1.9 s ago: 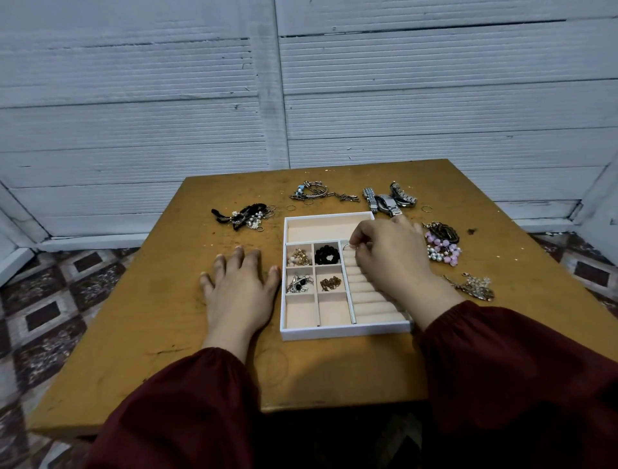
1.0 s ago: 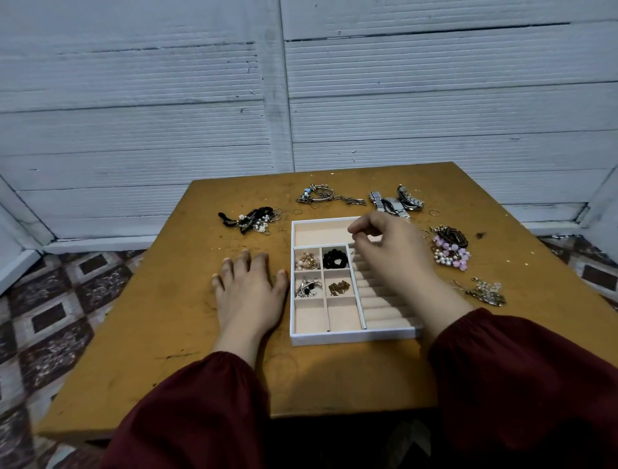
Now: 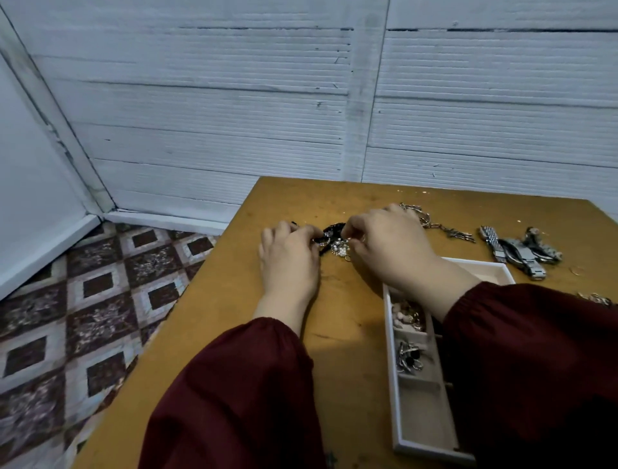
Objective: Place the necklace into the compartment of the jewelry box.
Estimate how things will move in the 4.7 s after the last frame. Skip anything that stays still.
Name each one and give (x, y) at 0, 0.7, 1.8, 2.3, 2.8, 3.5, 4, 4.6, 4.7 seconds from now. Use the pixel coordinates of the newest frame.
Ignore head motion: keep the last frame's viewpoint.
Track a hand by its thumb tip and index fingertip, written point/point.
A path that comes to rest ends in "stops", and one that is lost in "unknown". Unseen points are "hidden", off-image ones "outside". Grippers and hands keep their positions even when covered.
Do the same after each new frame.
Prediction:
pearl hoop earring: (341, 246) (335, 251) (352, 237) (357, 224) (357, 233) (364, 228) (353, 248) (348, 255) (347, 259)
pearl hoop earring: hidden hidden hidden (351, 250) (349, 267) (346, 246) (339, 251) (324, 249) (320, 252)
left hand: (314, 238)/(318, 225) (305, 231)/(302, 232) (312, 227)/(314, 217) (347, 252)/(361, 231) (351, 253)/(363, 251) (336, 238)/(346, 236) (335, 232)/(344, 228) (312, 241)/(325, 240) (305, 238)/(319, 237)
right hand: (348, 233)/(342, 228) (333, 243)/(336, 235) (357, 228)/(358, 234) (360, 218)/(362, 226) (362, 226)/(363, 233) (367, 220)/(370, 226) (348, 253)/(350, 260) stops

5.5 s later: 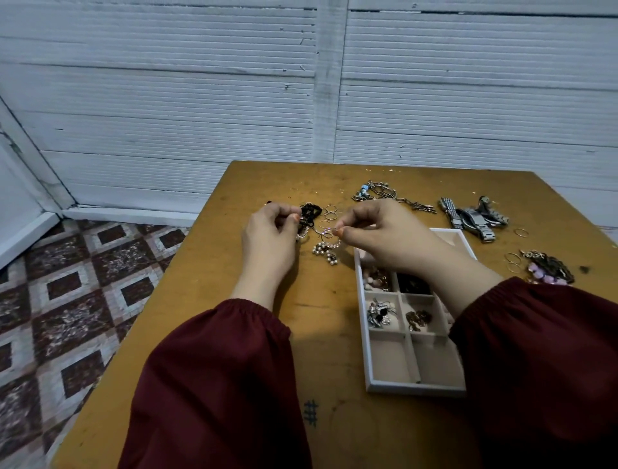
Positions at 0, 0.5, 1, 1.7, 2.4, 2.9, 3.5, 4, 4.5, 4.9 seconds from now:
pearl hoop earring: (329, 239) (416, 260) (448, 332) (447, 335) (447, 337) (438, 337) (403, 358) (382, 352) (384, 352) (391, 354)
pearl hoop earring: (302, 234) (351, 249) (409, 333) (412, 364) (404, 358) (390, 365) stops
left hand: (292, 213)/(301, 211) (342, 237)/(355, 231) (400, 310)/(415, 302) (416, 350)/(429, 352) (399, 356)/(406, 347) (334, 321)/(324, 284) (336, 328)/(311, 284) (335, 328)/(311, 286) stops
right hand: (335, 229)/(334, 235) (429, 257)/(426, 261) (489, 341)/(470, 327) (486, 341)/(465, 326) (483, 340)/(467, 328) (470, 345)/(455, 338) (424, 352)/(413, 339) (387, 322)/(379, 316) (383, 325)/(381, 322) (392, 303)/(397, 307)

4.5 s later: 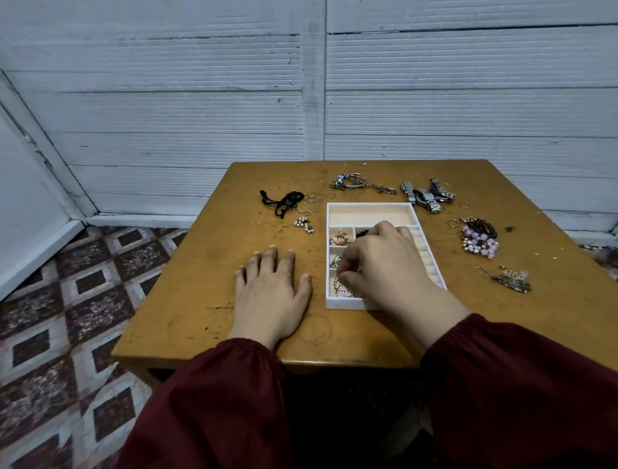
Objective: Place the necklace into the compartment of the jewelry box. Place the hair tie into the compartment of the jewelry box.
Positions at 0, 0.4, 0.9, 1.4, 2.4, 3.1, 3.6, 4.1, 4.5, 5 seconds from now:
black knotted hair tie: (271, 201) (271, 201) (271, 201) (271, 201) (273, 202) (277, 207) (291, 163) (318, 183) (327, 189) (401, 196)
black knotted hair tie: (288, 203) (288, 203) (288, 203) (288, 203) (285, 214) (285, 211) (286, 198) (275, 192) (277, 191) (327, 199)
left hand: (305, 270)/(290, 246) (306, 270)/(291, 248) (291, 238)/(283, 228) (272, 204)/(274, 196) (284, 210)/(281, 214) (284, 212)/(282, 217) (273, 194)/(277, 200) (269, 163)/(272, 169) (268, 159)/(271, 158) (320, 157)/(324, 154)
right hand: (337, 263)/(337, 262) (340, 243)/(341, 244) (315, 212)/(312, 210) (310, 190)/(307, 186) (276, 191)/(278, 189) (269, 194)/(270, 192) (287, 157)/(288, 163) (316, 174)/(314, 180) (324, 181)/(323, 187) (404, 189)/(404, 188)

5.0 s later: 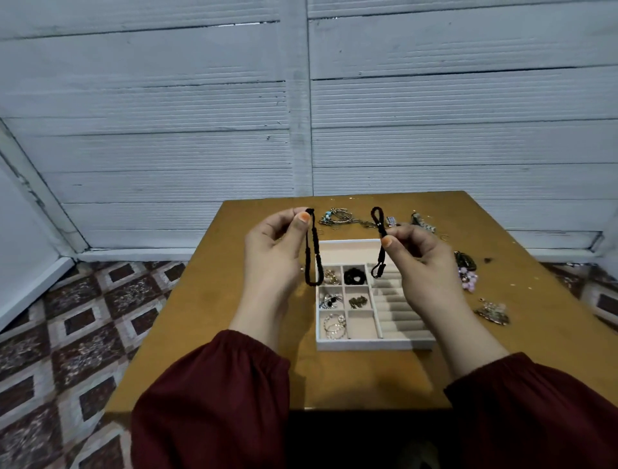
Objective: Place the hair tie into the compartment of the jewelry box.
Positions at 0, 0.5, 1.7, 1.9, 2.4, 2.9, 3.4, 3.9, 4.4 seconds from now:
black knotted hair tie: (382, 241) (419, 271) (432, 285) (429, 285) (424, 288) (397, 279) (363, 282) (355, 290) (356, 291)
black knotted hair tie: (314, 249) (366, 284) (364, 327) (367, 326) (370, 325) (363, 327) stops
left hand: (305, 212)/(309, 211) (359, 242)/(370, 245) (357, 299)/(359, 303) (367, 307)/(366, 310) (357, 309)/(370, 308) (298, 291)/(304, 279) (292, 294)/(283, 282) stops
right hand: (384, 236)/(384, 237) (419, 264)/(422, 265) (435, 284)/(436, 281) (431, 284)/(432, 281) (428, 289)/(425, 284) (401, 274)/(403, 274) (363, 277)/(366, 284) (357, 289)/(361, 294) (354, 274)/(354, 275)

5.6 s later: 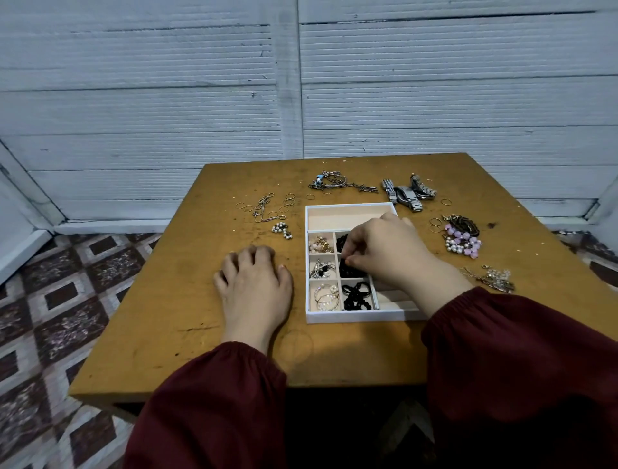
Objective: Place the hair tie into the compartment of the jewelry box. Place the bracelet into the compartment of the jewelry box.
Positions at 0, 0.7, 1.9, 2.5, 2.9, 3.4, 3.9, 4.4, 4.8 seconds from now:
pearl bead bracelet: (282, 230) (282, 230) (282, 230) (281, 229) (279, 223) (283, 206) (288, 206) (288, 206) (296, 207)
left hand: (279, 262)/(270, 250) (280, 262)/(269, 250) (243, 216)/(247, 208) (234, 209)/(236, 199) (244, 202)/(248, 195) (275, 200)/(264, 206) (279, 203)/(265, 209) (277, 202)/(272, 202) (282, 196)/(281, 199)
right hand: (345, 250)/(340, 252) (352, 239)/(339, 241) (287, 207)/(285, 210) (274, 215)/(275, 216) (278, 207)/(278, 209) (287, 190)/(285, 191) (291, 188)/(290, 191) (293, 187)/(292, 190) (301, 186)/(294, 187)

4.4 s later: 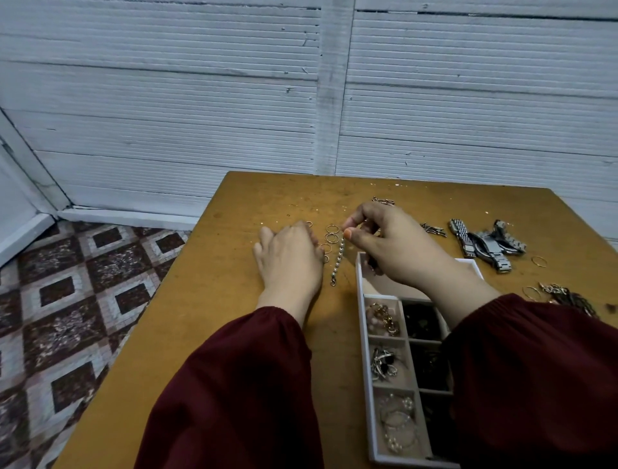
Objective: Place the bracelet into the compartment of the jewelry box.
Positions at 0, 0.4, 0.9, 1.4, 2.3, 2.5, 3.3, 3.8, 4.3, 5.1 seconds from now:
pearl bead bracelet: (340, 255) (352, 260) (410, 235) (616, 297) outside outside (615, 373) (614, 373) outside (594, 375)
thin metal ring: (316, 244) (330, 243) (356, 254) (444, 304) (499, 315) (497, 318) (497, 323) (492, 324) (491, 326) hidden
left hand: (319, 240)/(313, 239) (327, 235)/(327, 239) (349, 246)/(358, 242) (422, 297)/(446, 301) (479, 298)/(495, 299) (486, 301)/(497, 300) (494, 311)/(493, 303) (497, 309)/(484, 303) (466, 287)/(464, 286) (339, 354)/(316, 309)
right hand: (346, 229)/(346, 233) (359, 230)/(350, 231) (425, 207)/(422, 195) outside outside outside (610, 349)/outside (610, 351)/outside outside (586, 295)/outside

